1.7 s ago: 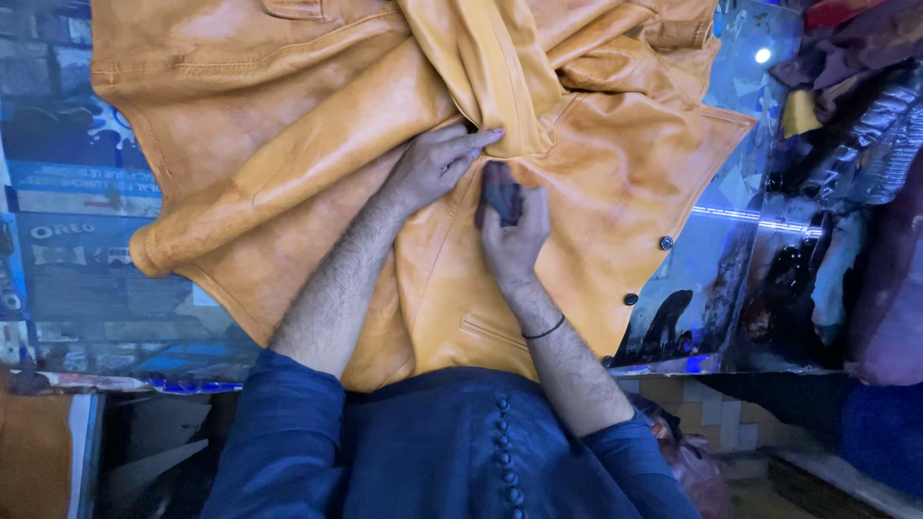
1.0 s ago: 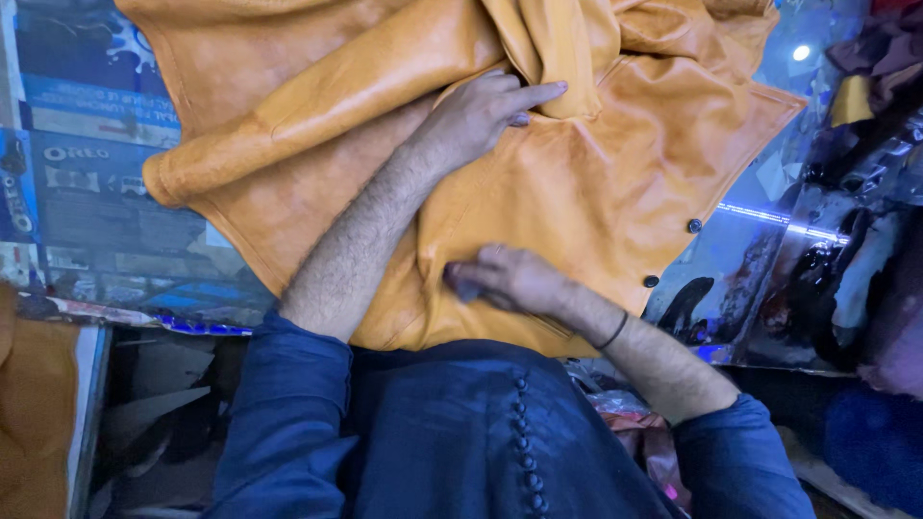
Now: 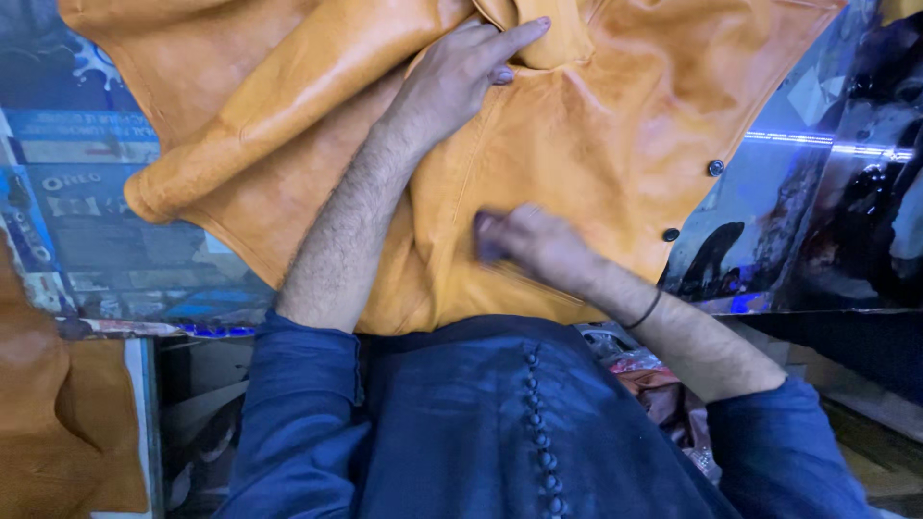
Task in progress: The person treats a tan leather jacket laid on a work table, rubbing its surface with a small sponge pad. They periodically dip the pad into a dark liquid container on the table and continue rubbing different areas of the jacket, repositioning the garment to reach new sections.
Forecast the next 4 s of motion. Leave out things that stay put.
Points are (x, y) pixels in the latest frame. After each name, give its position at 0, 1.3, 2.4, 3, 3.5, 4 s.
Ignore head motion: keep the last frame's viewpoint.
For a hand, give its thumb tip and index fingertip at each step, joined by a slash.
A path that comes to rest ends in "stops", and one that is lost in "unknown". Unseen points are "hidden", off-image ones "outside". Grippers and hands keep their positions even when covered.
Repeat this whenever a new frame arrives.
tan leather jacket: (461, 87) (452, 63) (465, 63) (466, 55) (456, 55) (453, 47)
dark sponge pad: (492, 238) (644, 127) (538, 218) (522, 273) (490, 160) (547, 209)
left hand: (507, 78)/(539, 24) (506, 94)/(538, 53) (581, 114)/(574, 96) (573, 113)/(570, 91) (555, 115)/(559, 92) (564, 110)/(566, 86)
right hand: (508, 227)/(499, 212) (624, 161)/(637, 127) (532, 263)/(516, 245) (540, 269)/(534, 254) (487, 203)/(481, 191) (521, 261)/(512, 242)

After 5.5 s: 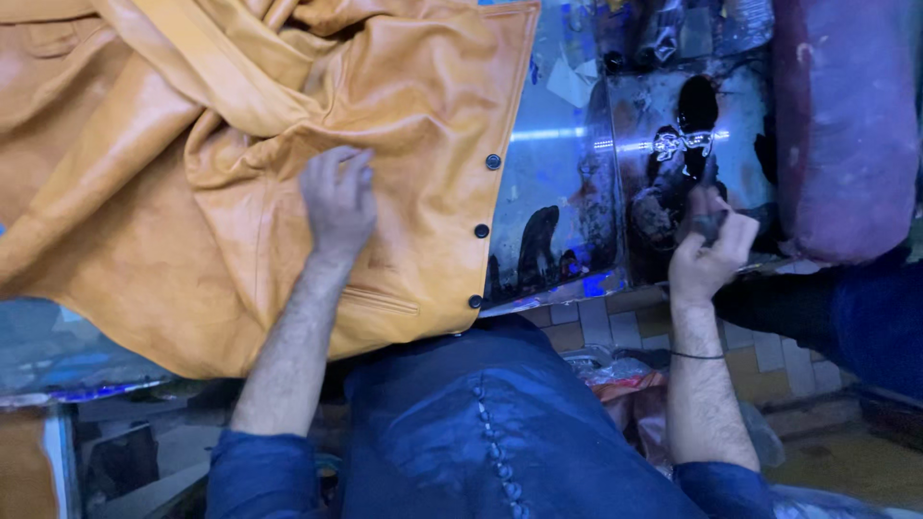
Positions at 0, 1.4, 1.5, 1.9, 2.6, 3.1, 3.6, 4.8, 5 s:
tan leather jacket: (252, 144) (231, 136) (241, 116) (242, 71) (234, 118) (226, 125) (238, 96) (252, 99) (252, 98)
dark sponge pad: (705, 213) (506, 24) (504, 27) outside (492, 133) (519, 153) (490, 234) (465, 230) (464, 228)
left hand: (370, 177)/(369, 155) (416, 155)/(403, 116) (408, 166)/(392, 128) (380, 134)/(346, 82) (283, 237)/(247, 198) (388, 187)/(397, 163) (467, 68)/(457, 53) (396, 62)/(391, 56) (392, 61)/(389, 56)
right hand: (686, 214)/(692, 200) (522, 7)/outside (519, 3)/outside outside (513, 125)/(506, 105) (540, 146)/(520, 133) (503, 231)/(501, 214) (474, 230)/(473, 212) (473, 228)/(472, 210)

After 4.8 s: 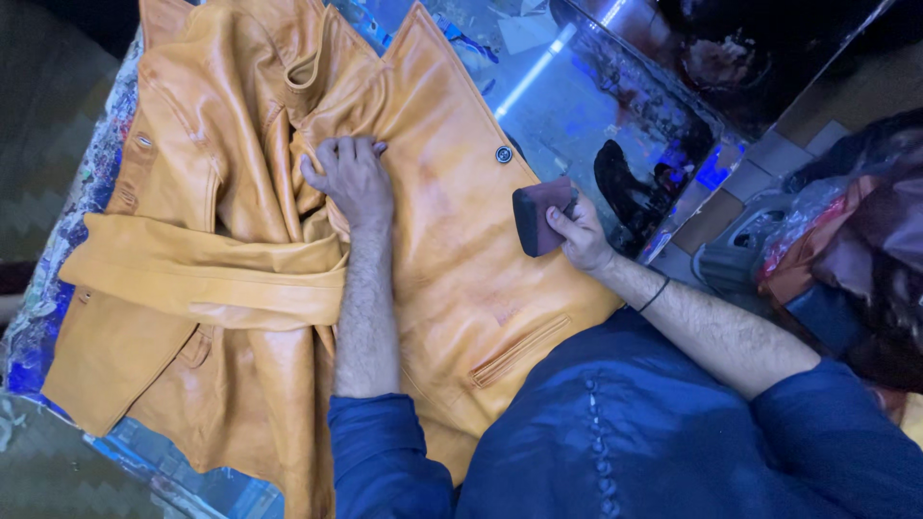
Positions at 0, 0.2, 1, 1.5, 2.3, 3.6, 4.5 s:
tan leather jacket: (317, 267) (317, 267) (317, 266) (310, 270) (311, 273) (312, 265) (343, 284)
dark sponge pad: (544, 216) (542, 215) (557, 213) (495, 181) (515, 262) (483, 164) (500, 17)
left hand: (379, 142)/(372, 142) (376, 147)/(371, 146) (429, 94)/(408, 89) (401, 91)/(385, 96) (435, 79)/(416, 71) (440, 87)/(422, 82) (467, 153)/(459, 113)
right hand: (552, 210)/(537, 195) (549, 209)/(535, 195) (565, 198)/(548, 184) (512, 166)/(477, 171) (532, 243)/(508, 229) (497, 190)/(476, 168) (509, 52)/(496, 32)

